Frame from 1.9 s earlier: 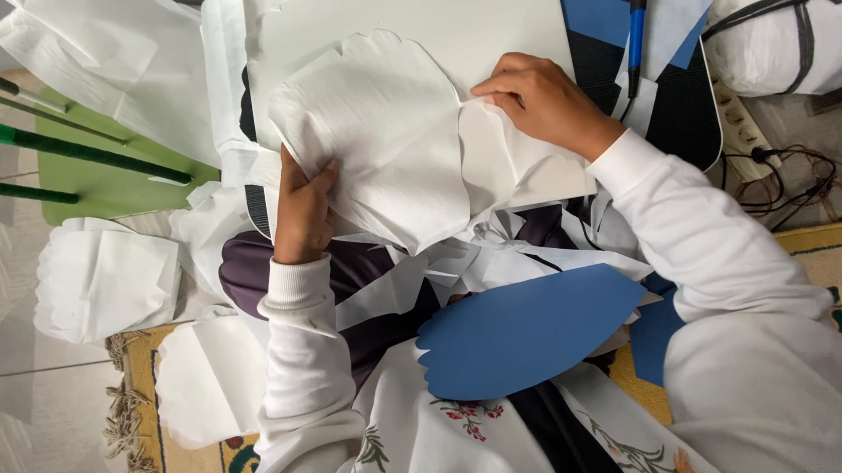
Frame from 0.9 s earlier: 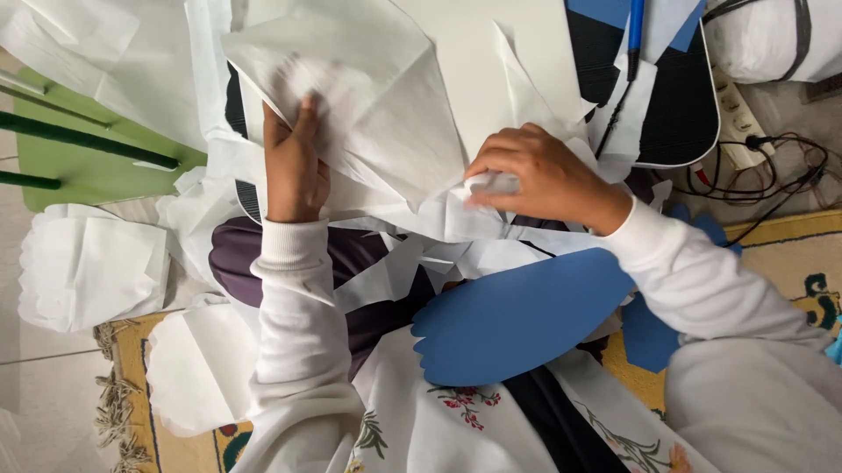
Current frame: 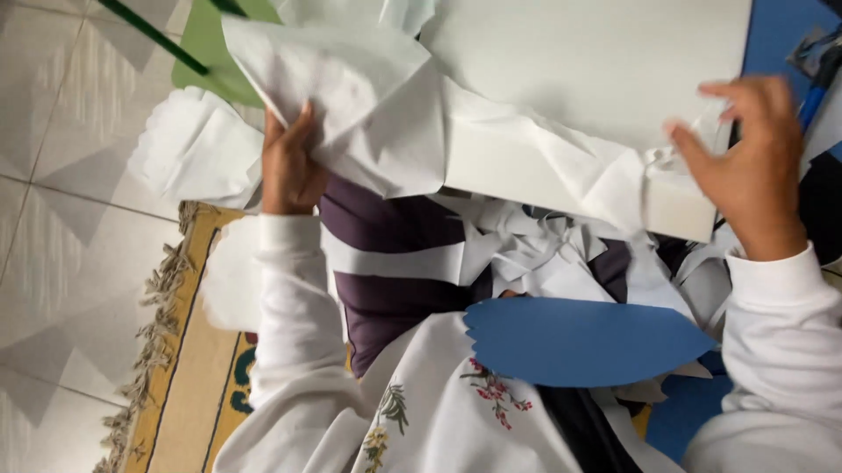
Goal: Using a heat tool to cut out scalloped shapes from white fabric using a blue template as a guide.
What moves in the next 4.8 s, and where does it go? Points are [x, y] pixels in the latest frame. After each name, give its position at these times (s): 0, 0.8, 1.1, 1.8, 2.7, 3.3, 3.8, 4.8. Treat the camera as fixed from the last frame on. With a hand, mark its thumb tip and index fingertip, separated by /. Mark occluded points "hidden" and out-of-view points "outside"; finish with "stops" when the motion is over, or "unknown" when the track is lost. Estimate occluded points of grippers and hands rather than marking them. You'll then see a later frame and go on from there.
white scalloped fabric cutout: [353, 105] [455, 84] [459, 86] [124, 127] [197, 159] [208, 153] stops
large white fabric sheet: [388, 16] [691, 184] [691, 184] [691, 184] [691, 184] [422, 28] [456, 37] [455, 44]
blue scalloped template: [581, 342] [581, 342] [581, 342] [581, 342] [581, 342] [581, 342] [581, 342] [732, 347]
left hand: [313, 104]/[285, 68] [399, 72]/[378, 40] [402, 81]/[385, 50] [105, 158]/[75, 134] [166, 174]/[132, 181] [384, 81]/[380, 48] [538, 161]/[536, 96] [553, 148]/[537, 85]
right hand: [670, 129]/[693, 104] [526, 195]/[526, 163] [562, 153]/[555, 159] [541, 169]/[533, 139] [593, 167]/[592, 135] [621, 185]/[634, 180] [772, 330]/[783, 327] outside/[807, 378]

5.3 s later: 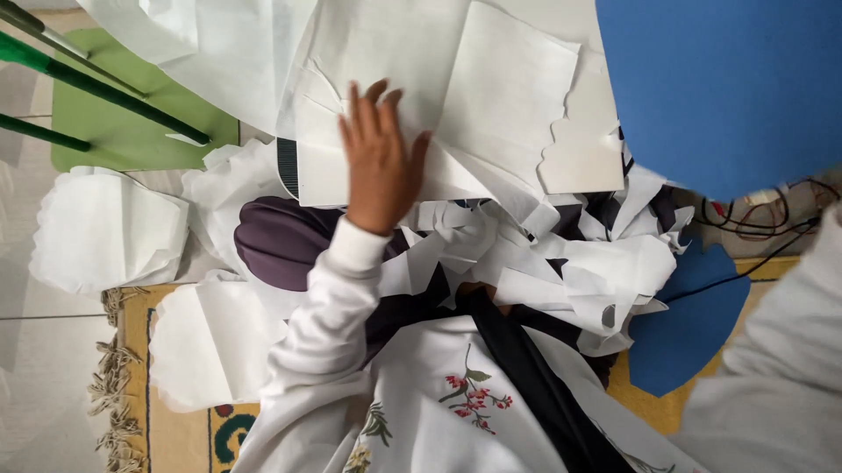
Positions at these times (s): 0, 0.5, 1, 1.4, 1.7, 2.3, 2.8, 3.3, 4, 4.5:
large white fabric sheet: [322, 59] [313, 54] [301, 51] [300, 55] [293, 57] [307, 51] [316, 36] [316, 42] [290, 59] [292, 60]
blue scalloped template: [648, 167] [626, 13] [437, 74] [438, 39] [433, 66] [434, 66] [434, 59] [440, 64] stops
left hand: [428, 128]/[401, 95] [432, 165]/[397, 118] [428, 181]/[380, 133] [428, 173]/[378, 120] [424, 179]/[374, 129] [402, 171]/[380, 129] [409, 168]/[388, 129] [406, 168]/[386, 130] [366, 169]/[358, 147] [358, 171]/[351, 143]

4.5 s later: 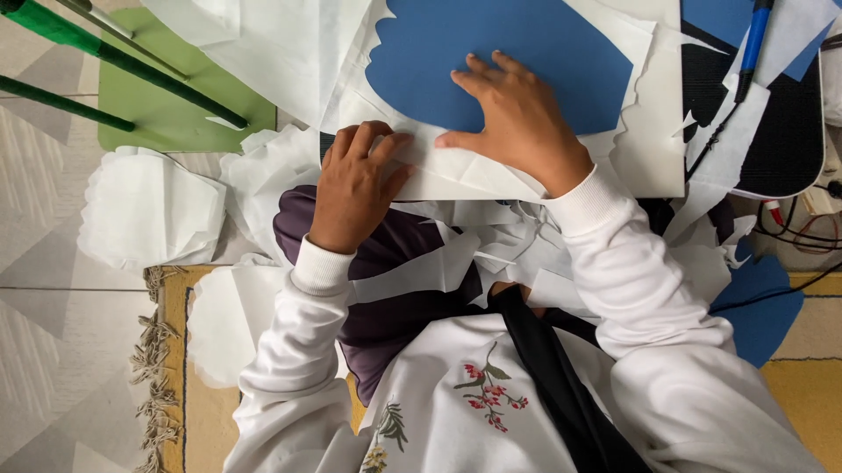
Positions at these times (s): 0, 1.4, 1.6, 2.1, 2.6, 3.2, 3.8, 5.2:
large white fabric sheet: [345, 46] outside outside outside [375, 1] [383, 7] stops
blue scalloped template: [497, 55] [515, 39] [517, 34] [519, 23] [519, 31] [518, 43] [517, 48] [521, 53]
left hand: [407, 166]/[403, 136] [513, 33]/outside [513, 33]/outside [511, 27]/outside [514, 33]/outside [526, 58]/outside [523, 63]/outside [523, 69]/outside
right hand: [439, 144]/[457, 73] [548, 31]/[533, 14] outside outside outside [627, 16]/[637, 12] stops

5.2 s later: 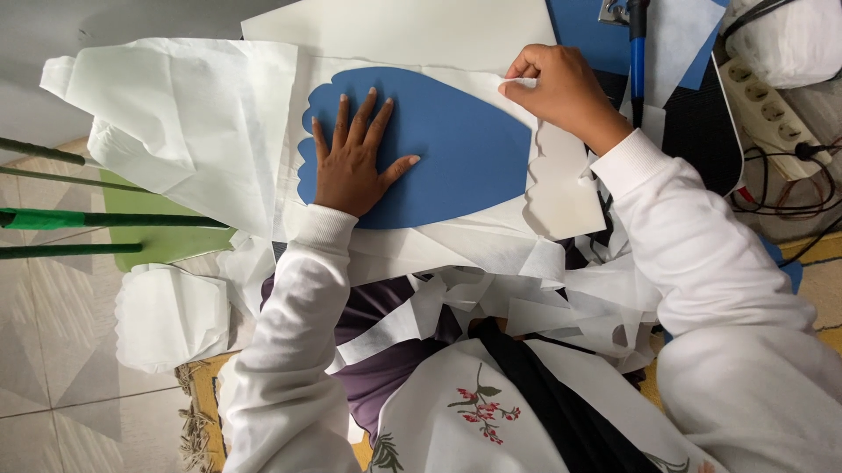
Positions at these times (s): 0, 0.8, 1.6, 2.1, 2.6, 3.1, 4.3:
right hand: [502, 89]/[510, 85] [504, 89]/[512, 86] [508, 88]/[518, 88] [511, 88]/[521, 87] [512, 88]/[521, 86] [512, 88]/[520, 85] [507, 139]/[492, 117]

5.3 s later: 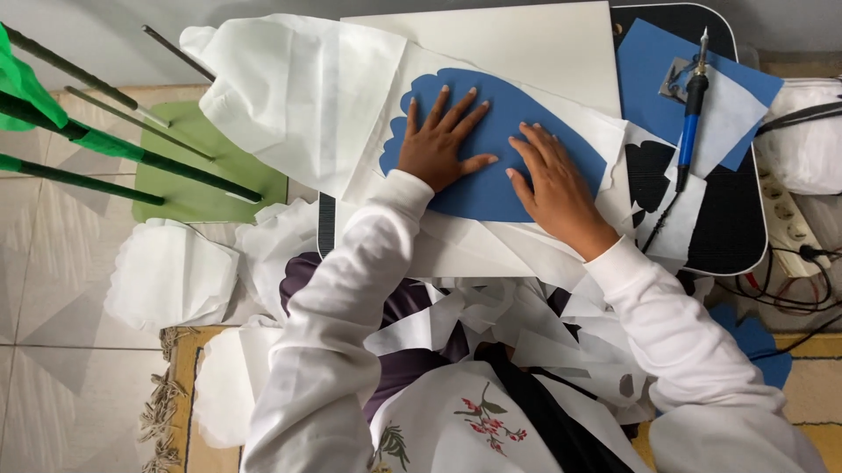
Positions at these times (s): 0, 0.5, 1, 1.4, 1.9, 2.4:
left hand: [495, 162]/[487, 102] [356, 84]/[340, 50] [364, 163]/[357, 126] [357, 165]/[346, 126] [427, 237]/[434, 216] [408, 236]/[410, 219]

